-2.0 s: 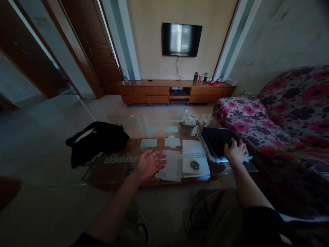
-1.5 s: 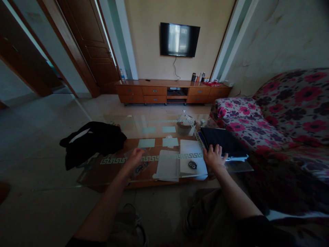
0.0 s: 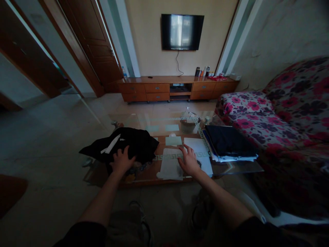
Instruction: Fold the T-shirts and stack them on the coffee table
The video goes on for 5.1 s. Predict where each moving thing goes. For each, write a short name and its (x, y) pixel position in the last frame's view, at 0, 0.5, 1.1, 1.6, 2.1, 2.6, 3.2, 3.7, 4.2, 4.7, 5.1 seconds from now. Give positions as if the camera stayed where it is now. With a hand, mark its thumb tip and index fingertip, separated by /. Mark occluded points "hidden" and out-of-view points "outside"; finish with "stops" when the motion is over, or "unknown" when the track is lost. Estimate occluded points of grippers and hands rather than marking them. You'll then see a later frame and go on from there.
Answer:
black T-shirt with red logo and white trim: (116, 145) (99, 145) (93, 149) (105, 138) (173, 164) (190, 156) (186, 150) (183, 154) (184, 154) (175, 155) (181, 155)
plain black garment: (144, 146) (79, 166) (92, 160) stops
left hand: (136, 156)/(128, 147) (109, 150)/(99, 152) (108, 148)/(105, 147) (99, 137)/(101, 131) (146, 139)/(149, 133) (171, 169)/(170, 145) (162, 151)/(156, 141) (164, 159)/(167, 149) (169, 160)/(168, 150) (154, 145)/(155, 143) (162, 150)/(162, 147)
right hand: (180, 158)/(180, 148) (182, 158)/(181, 150) (180, 160)/(179, 151) (179, 160)/(178, 152) (176, 165)/(171, 162) (198, 143)/(188, 145) (194, 156)/(189, 142) (185, 154)/(183, 151) (186, 162)/(187, 138) (186, 160)/(186, 142) (185, 160)/(187, 141)

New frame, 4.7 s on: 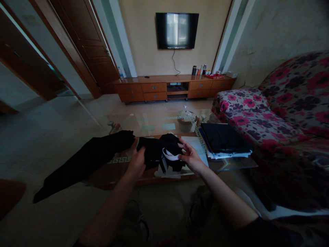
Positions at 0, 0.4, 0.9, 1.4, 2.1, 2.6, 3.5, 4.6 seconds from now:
black T-shirt with red logo and white trim: (161, 152) (165, 151) (168, 152) (166, 152) (172, 155) (173, 154) (173, 155) (153, 154)
left hand: (147, 144)/(149, 142) (155, 148)/(155, 145) (167, 159)/(167, 151) (169, 158)/(169, 158) (160, 160)/(165, 154) (157, 153)/(156, 149) (151, 152)/(151, 146) (92, 126)/(99, 125)
right hand: (179, 158)/(180, 140) (178, 157)/(180, 139) (183, 150)/(179, 150) (177, 163)/(177, 144) (188, 152)/(189, 151) (199, 143)/(196, 142) (201, 142)/(199, 144) (222, 123)/(220, 123)

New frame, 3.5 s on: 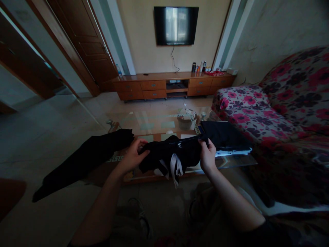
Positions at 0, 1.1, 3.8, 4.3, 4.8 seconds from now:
black T-shirt with red logo and white trim: (172, 154) (150, 153) (159, 150) stops
left hand: (150, 150)/(149, 145) (86, 124)/(94, 124) (137, 129)/(129, 125) unknown
right hand: (200, 140)/(199, 142) (222, 120)/(220, 120) (177, 130)/(176, 125) stops

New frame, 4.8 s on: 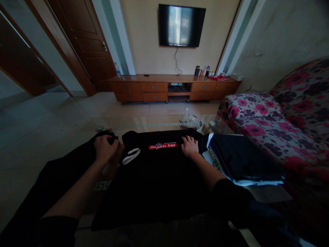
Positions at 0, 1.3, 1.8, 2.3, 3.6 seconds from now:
right hand: (183, 144)/(182, 137) (185, 159)/(185, 152) (181, 160)/(181, 154) stops

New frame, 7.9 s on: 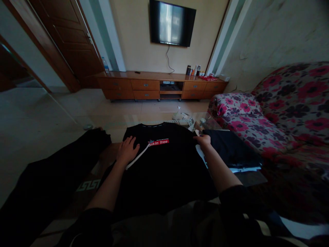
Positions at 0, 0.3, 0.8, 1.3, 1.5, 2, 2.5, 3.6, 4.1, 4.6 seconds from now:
right hand: (194, 137)/(198, 132) (183, 148)/(177, 140) (179, 145)/(180, 147) (174, 143)/(173, 136) (172, 146)/(173, 137) (177, 153)/(180, 144) (190, 172)/(193, 159) (212, 190)/(215, 186) (211, 171)/(211, 177) (214, 167)/(210, 162)

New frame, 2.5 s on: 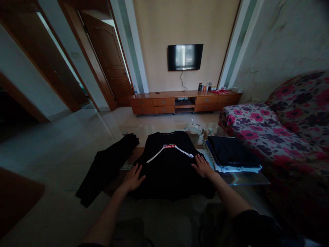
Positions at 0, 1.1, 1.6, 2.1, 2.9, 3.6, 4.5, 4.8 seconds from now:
left hand: (144, 176)/(141, 166) (133, 185)/(126, 186) (132, 172)/(132, 176) unknown
right hand: (193, 164)/(197, 156) (211, 180)/(213, 177) (208, 163)/(209, 169) (209, 158)/(207, 156) (202, 168)/(202, 157) (206, 164)/(202, 154) (200, 171)/(195, 168) (199, 171)/(196, 168)

